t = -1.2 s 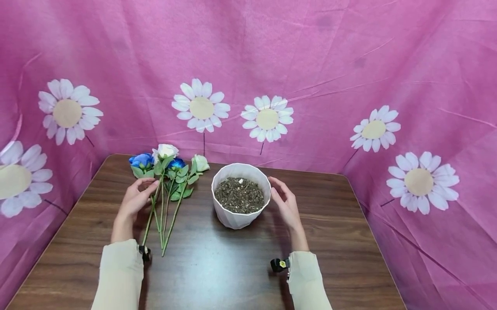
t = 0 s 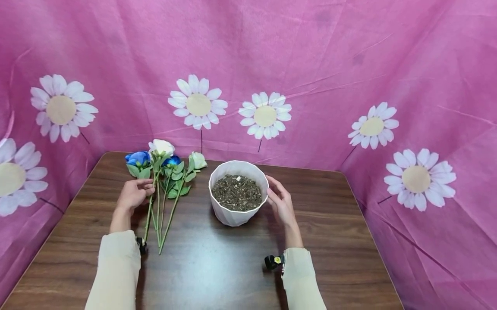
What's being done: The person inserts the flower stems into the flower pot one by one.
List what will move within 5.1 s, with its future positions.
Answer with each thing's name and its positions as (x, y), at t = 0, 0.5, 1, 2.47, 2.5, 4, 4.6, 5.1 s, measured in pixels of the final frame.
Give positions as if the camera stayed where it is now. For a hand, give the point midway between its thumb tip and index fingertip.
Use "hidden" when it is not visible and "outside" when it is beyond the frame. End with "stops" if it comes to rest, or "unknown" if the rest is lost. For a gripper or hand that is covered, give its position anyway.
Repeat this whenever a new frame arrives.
white rose: (155, 177) (151, 169) (140, 164) (140, 155) (140, 156) (164, 131) (184, 121) (199, 119)
left hand: (155, 185) (152, 181) (141, 173) (140, 160) (141, 160) (173, 138) (193, 132) (208, 131)

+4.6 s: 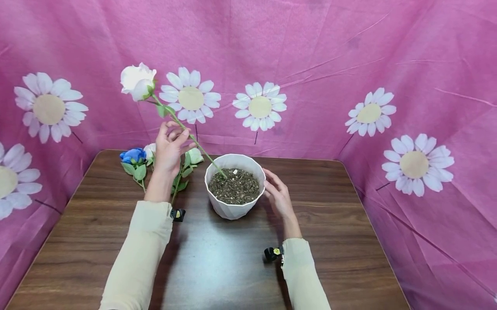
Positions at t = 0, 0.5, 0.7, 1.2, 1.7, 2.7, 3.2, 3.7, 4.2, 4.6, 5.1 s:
white rose: (173, 116) (190, 113) (196, 111) (214, 114) (225, 119) (227, 124) (224, 124) (230, 123) stops
left hand: (185, 128) (202, 126) (207, 125) (222, 125) (232, 130) (232, 137) (229, 138) (233, 139) (217, 142) (201, 150) (182, 159)

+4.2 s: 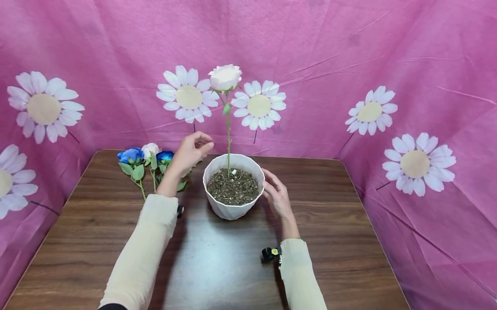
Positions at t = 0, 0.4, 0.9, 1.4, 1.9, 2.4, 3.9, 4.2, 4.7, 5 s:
dark blue rose: (164, 163) (164, 163) (164, 163) (164, 163) (164, 163) (154, 173) (132, 133) (129, 129) (129, 125) (134, 121)
left hand: (215, 141) (199, 150) (180, 159) (166, 172) (164, 184) (163, 179) (145, 139) (140, 132) (137, 126) (142, 122)

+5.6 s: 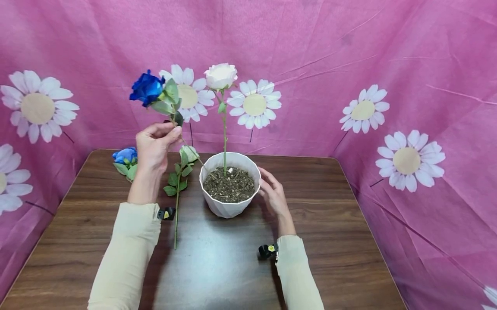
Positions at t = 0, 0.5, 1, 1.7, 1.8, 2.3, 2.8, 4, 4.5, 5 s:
dark blue rose: (174, 121) (202, 127) (211, 130) (217, 136) (216, 136) (216, 136) (210, 133) stops
left hand: (180, 126) (208, 132) (217, 137) (221, 143) (221, 144) (219, 143) (204, 144) (181, 181) (182, 190) (183, 188)

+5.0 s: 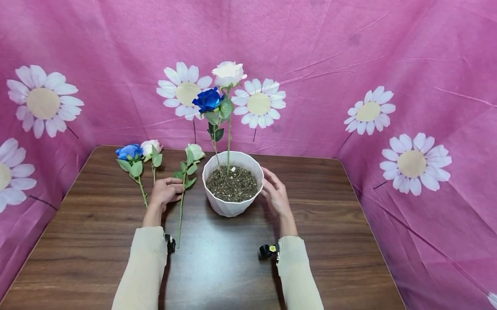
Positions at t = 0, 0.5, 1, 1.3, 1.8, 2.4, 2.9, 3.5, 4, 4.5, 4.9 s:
pale green rose: (186, 175) (176, 164) (157, 154) (151, 150) (142, 144) (136, 140) (129, 135) (151, 129) (174, 127) (193, 125) (212, 129)
left hand: (185, 186) (180, 173) (165, 160) (160, 155) (154, 149) (144, 141) (133, 134) (161, 131) (183, 134) (204, 135) (219, 139)

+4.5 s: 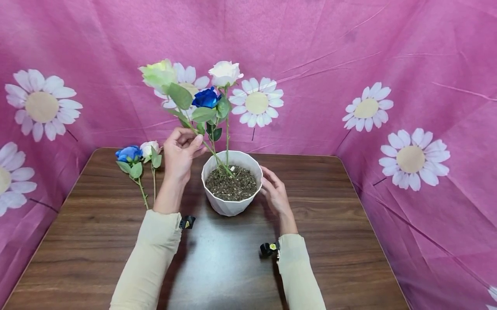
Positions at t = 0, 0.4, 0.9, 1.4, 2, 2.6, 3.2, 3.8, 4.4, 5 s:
pale green rose: (189, 124) (208, 128) (224, 129) (235, 131) (241, 132) (237, 130) (234, 128) stops
left hand: (202, 135) (217, 139) (229, 141) (239, 141) (243, 140) (239, 138) (238, 137) (229, 135) (203, 136) (166, 155)

